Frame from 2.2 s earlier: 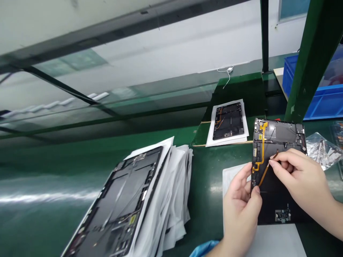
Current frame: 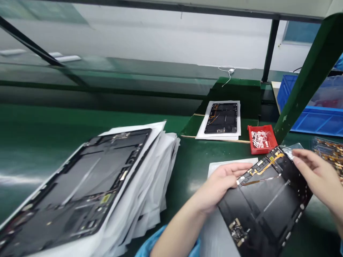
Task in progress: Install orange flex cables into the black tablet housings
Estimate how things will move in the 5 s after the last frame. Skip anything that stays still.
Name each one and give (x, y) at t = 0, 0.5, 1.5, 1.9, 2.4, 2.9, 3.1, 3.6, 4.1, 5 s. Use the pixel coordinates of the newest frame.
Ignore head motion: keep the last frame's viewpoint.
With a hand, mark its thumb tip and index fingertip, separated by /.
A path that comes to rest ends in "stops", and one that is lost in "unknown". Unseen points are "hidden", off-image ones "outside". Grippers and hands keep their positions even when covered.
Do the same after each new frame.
black tablet housing: (266, 201) (257, 235) (255, 224) stops
thin orange flex cable: (258, 181) (253, 209) (257, 202) (257, 203) (254, 201) stops
black tweezers: hidden (276, 177) (284, 168) (275, 190) hidden hidden hidden hidden hidden hidden
left hand: (240, 188)/(256, 167) (232, 195)/(236, 190) (240, 203)/(238, 200) (243, 203)/(244, 196) (242, 202)/(244, 196) stops
right hand: (295, 159)/(293, 153) (287, 204)/(279, 194) (279, 172)/(276, 170) (269, 190)/(273, 192) (266, 197)/(258, 195) (266, 197)/(258, 197) (266, 197)/(258, 196) (267, 199)/(258, 196) (267, 201)/(257, 197) (276, 208)/(258, 199)

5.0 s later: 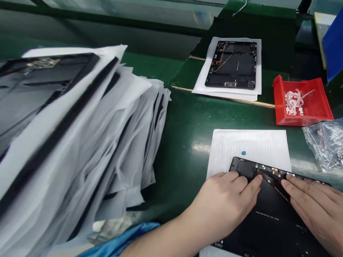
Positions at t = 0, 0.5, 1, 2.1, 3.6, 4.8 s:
left hand: (257, 189)/(260, 179) (258, 188)/(261, 177) (256, 188)/(259, 178) (256, 187)/(261, 175) (265, 197)/(271, 186) (272, 203)/(274, 189)
right hand: (306, 202)/(283, 188) (307, 200)/(283, 186) (305, 199)/(283, 186) (302, 201)/(281, 186) (294, 191)/(280, 182) (291, 189)/(279, 180)

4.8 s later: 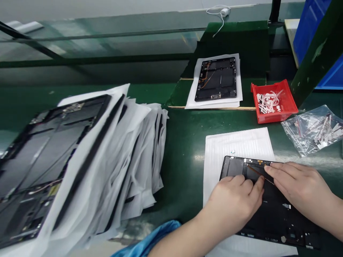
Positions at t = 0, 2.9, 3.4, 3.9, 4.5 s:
left hand: (261, 190)/(262, 179) (287, 190)/(282, 197) (277, 197)/(278, 198) (276, 189)/(276, 196) (263, 172)/(258, 174)

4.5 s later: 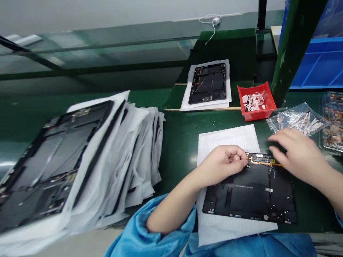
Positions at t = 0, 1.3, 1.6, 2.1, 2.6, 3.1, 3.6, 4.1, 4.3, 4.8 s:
thin orange flex cable: (250, 165) (245, 167) (245, 167) (245, 166) (245, 169) (247, 170) (254, 172) (256, 170) stops
left hand: (247, 163)/(244, 166) (239, 171)/(241, 174) (241, 175)/(242, 177) (239, 172)/(241, 176) (242, 176)/(245, 180) (244, 177)/(247, 179) (251, 179)/(256, 184) (254, 176)/(258, 184) stops
right hand: (275, 147)/(271, 144) (250, 168)/(252, 174) (250, 168)/(251, 174) (250, 168)/(252, 174) (250, 172)/(252, 177) (255, 170)/(254, 177) (259, 174)/(259, 183) (263, 171)/(264, 180) stops

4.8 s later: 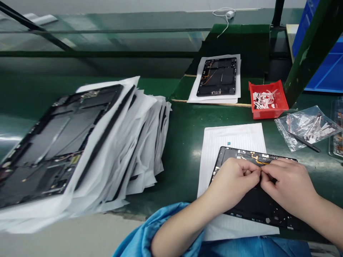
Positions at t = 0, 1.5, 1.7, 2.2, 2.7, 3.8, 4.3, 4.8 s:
thin orange flex cable: (260, 170) (247, 165) (247, 166) (252, 163) (255, 163) (261, 170) stops
white adhesive backing strip: hidden (283, 86) (275, 90) hidden hidden hidden hidden hidden
left hand: (259, 175)/(262, 185) (241, 168)/(242, 172) (241, 169)/(243, 172) (251, 163)/(252, 168) (249, 159)/(254, 159) (252, 171)/(254, 169) stops
right hand: (268, 172)/(266, 182) (290, 98)/(286, 102) (283, 92)/(282, 96) (258, 166)/(253, 162) (262, 169)/(259, 172) (280, 179)/(274, 180) stops

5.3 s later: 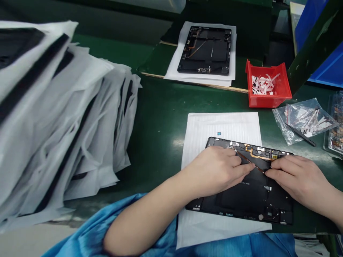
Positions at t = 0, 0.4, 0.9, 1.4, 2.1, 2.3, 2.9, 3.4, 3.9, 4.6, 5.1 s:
black tablet housing: (243, 181) (243, 181) (243, 181) (243, 181) (243, 181) (243, 181) (243, 181) (243, 181) (242, 179) (239, 183) (211, 187)
thin orange flex cable: (255, 166) (254, 165) (253, 165) (253, 165) (253, 164) (253, 164) (253, 164) (253, 163) (252, 165) (252, 165) (203, 161)
left hand: (246, 171)/(252, 166) (247, 173)/(254, 168) (249, 176)/(256, 170) (250, 175)/(257, 170) (250, 179)/(258, 171) (250, 180)/(259, 173) (251, 181)/(261, 174) (254, 183)/(262, 177) (237, 146)/(236, 141) (231, 142)/(229, 144) (160, 166)/(178, 156)
right hand: (276, 175)/(267, 176) (276, 174)/(267, 175) (276, 174)/(268, 176) (275, 174)/(267, 176) (276, 173)/(267, 176) (275, 173)/(267, 175) (279, 169)/(270, 169) (280, 166)/(272, 164) (286, 156)/(281, 155) (288, 153)/(284, 156) (288, 153)/(281, 146)

